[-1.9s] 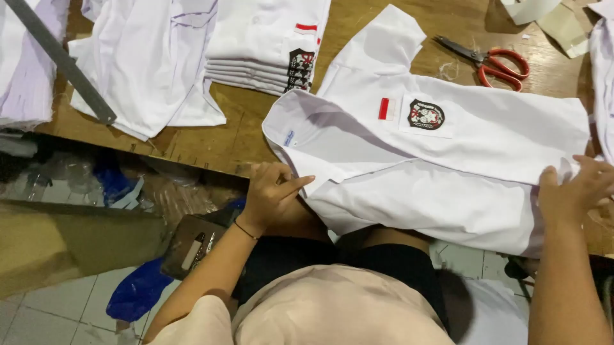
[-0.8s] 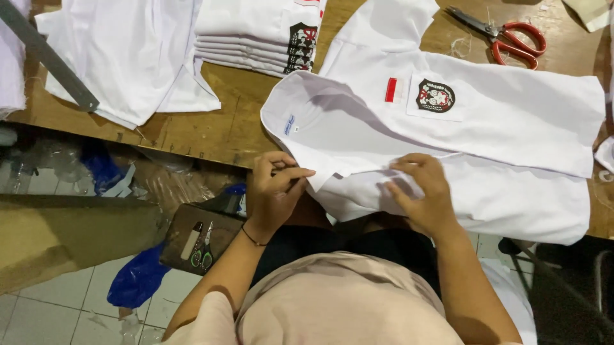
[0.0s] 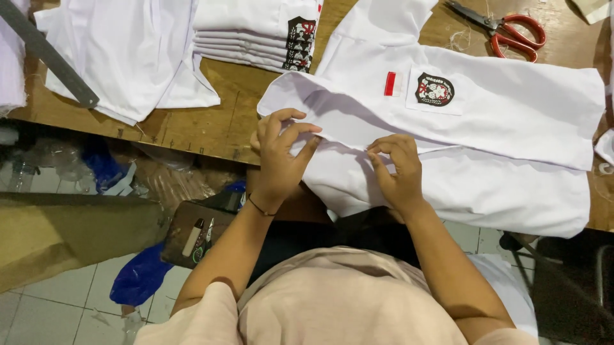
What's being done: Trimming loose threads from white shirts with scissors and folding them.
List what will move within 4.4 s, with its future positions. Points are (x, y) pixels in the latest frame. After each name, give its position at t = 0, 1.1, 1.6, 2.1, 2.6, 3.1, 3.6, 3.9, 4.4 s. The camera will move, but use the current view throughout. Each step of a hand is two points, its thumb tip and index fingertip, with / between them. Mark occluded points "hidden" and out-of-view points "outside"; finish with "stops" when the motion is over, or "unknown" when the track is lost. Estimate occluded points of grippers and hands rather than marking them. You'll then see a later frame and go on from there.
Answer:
white school shirt with crest and red flag patch: (430, 136) (441, 127) (448, 121) (437, 126) (439, 128) (438, 139) (437, 143) stops
red-handled scissors: (499, 29) (499, 29) (501, 28) (495, 29) (565, 21) (452, 185) (410, 198) (415, 199) (432, 198)
left hand: (320, 137)/(319, 132) (363, 150)/(356, 156) (354, 157)/(346, 171) (351, 169)/(354, 183) (338, 166)/(346, 180) (334, 170)/(335, 176) (334, 171)/(340, 168) (334, 171)/(341, 169) (340, 159)/(355, 165)
right hand: (369, 152)/(370, 154) (419, 121)/(423, 117) (514, 50)/(518, 41) (516, 41)/(520, 33) (560, 37)/(592, 0) (471, 207)/(469, 179) (421, 220)/(425, 193) (424, 222)/(432, 197) (443, 222)/(444, 202)

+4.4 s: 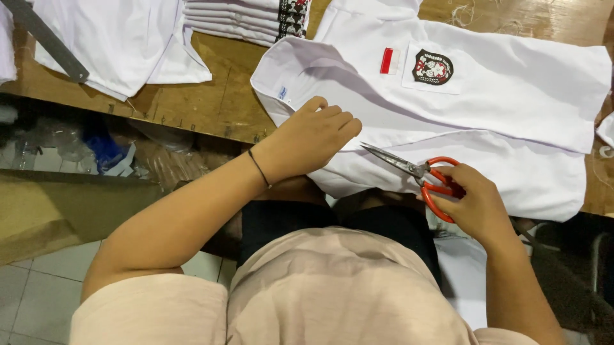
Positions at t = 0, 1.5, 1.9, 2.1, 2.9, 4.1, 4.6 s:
white school shirt with crest and red flag patch: (427, 115) (428, 113) (422, 112) (421, 112) (417, 113) (414, 112) (414, 108)
red-handled scissors: (422, 173) (419, 154) (411, 154) (409, 157) (399, 158) (399, 161) (393, 169)
left hand: (326, 130)/(341, 137) (332, 119)/(335, 112) (334, 119)/(338, 116) (328, 120)/(333, 125) (328, 125)/(331, 131) (329, 122)/(333, 126) (338, 127)/(335, 131)
right hand: (432, 198)/(434, 178) (420, 180)/(432, 154) (420, 181)/(426, 158) (418, 183)/(424, 160) (415, 181)/(416, 157) (407, 183)/(411, 168) (384, 197)/(407, 179)

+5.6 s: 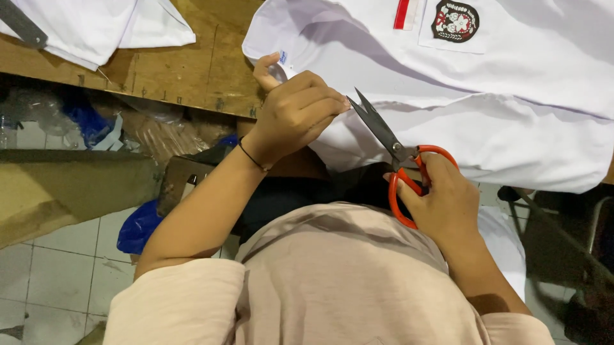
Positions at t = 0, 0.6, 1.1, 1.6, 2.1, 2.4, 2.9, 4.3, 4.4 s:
white school shirt with crest and red flag patch: (441, 84) (439, 84) (440, 83) (447, 78) (447, 76) (450, 75) (463, 65) (471, 54) (467, 57)
red-handled scissors: (403, 158) (404, 159) (427, 152) (476, 127) (436, 138) (442, 138) (562, 1) outside outside
left hand: (347, 104)/(344, 111) (346, 100)/(342, 110) (345, 95)/(342, 105) (342, 77)/(345, 75) (345, 78)/(357, 86) (341, 78)/(358, 86) (344, 75)/(320, 34) (336, 70)/(320, 33) (332, 72)/(316, 37)
right hand: (399, 182)/(420, 168) (404, 181)/(421, 165) (407, 169)/(431, 156) (460, 152)/(486, 142) (435, 163)/(450, 141) (432, 165)/(456, 146) (560, 28)/(586, 8) (434, 41)/(440, 22) (429, 42)/(435, 25)

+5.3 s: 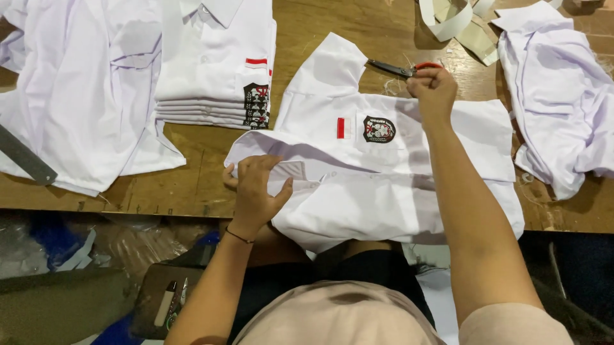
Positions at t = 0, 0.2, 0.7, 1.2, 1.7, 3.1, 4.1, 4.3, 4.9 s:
white school shirt with crest and red flag patch: (376, 165) (376, 167) (381, 170) (387, 177) (388, 176) (374, 178) (374, 183) (375, 183) (386, 180)
left hand: (292, 181)/(282, 161) (294, 181)/(282, 164) (288, 183)/(288, 179) (306, 201)/(297, 191) (293, 179)/(282, 181) (295, 192)/(287, 192) (295, 189)/(287, 197) (299, 187)/(290, 195) (303, 186)/(293, 196)
right hand: (408, 82)/(418, 73) (409, 76)/(420, 68) (311, 157)/(307, 147) (315, 169)/(318, 164) (311, 175)/(315, 178) (312, 175)/(312, 174) (303, 185)/(306, 181) (302, 183)/(305, 182) (308, 186)/(312, 178)

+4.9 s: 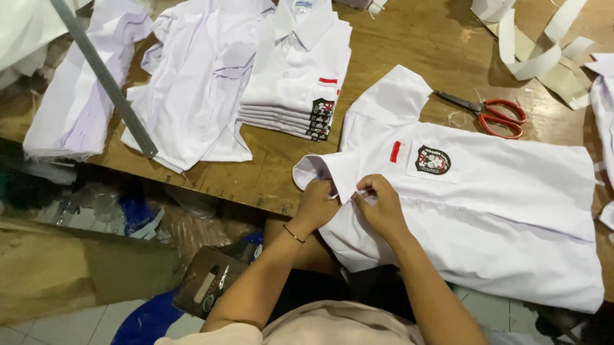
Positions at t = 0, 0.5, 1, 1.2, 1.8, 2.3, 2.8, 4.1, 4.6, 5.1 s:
white school shirt with crest and red flag patch: (435, 201) (442, 200) (449, 200) (449, 199) (455, 198) (450, 199) (443, 197) stops
left hand: (350, 192)/(339, 200) (354, 188)/(348, 195) (354, 183)/(357, 174) (356, 184)/(355, 175) (353, 181)/(342, 175) (354, 187)/(368, 178) (345, 184)/(356, 175) (356, 180)/(366, 174) (351, 181)/(369, 174) (356, 177)/(375, 172)
right hand: (354, 195)/(360, 188) (362, 190)/(365, 191) (367, 185)/(370, 180) (367, 186)/(368, 180) (375, 184)/(372, 181) (373, 186)/(369, 187) (373, 182)/(372, 181) (376, 175)/(375, 177) (377, 175)/(373, 177) (378, 177)/(374, 182)

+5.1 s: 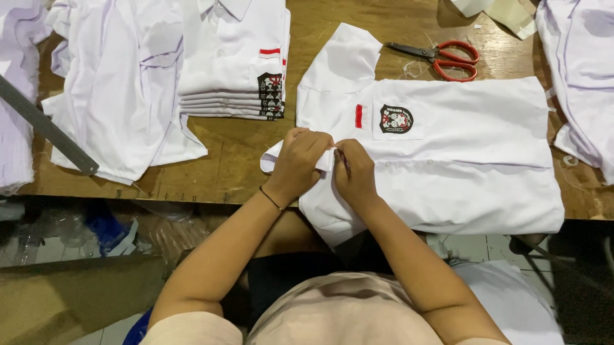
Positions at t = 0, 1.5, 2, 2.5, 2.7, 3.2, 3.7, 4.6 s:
left hand: (316, 153)/(333, 144) (357, 165)/(375, 152) (354, 155)/(353, 156) (354, 142)/(352, 150) (356, 143)/(354, 151) (364, 149)/(360, 156) (365, 152)/(359, 154) (356, 160)/(357, 155)
right hand: (338, 149)/(335, 154) (355, 173)/(359, 170) (353, 172)/(355, 163) (356, 165)/(358, 159) (357, 166)/(360, 162) (359, 165)/(363, 164) (358, 162)/(361, 160) (357, 160)/(360, 153)

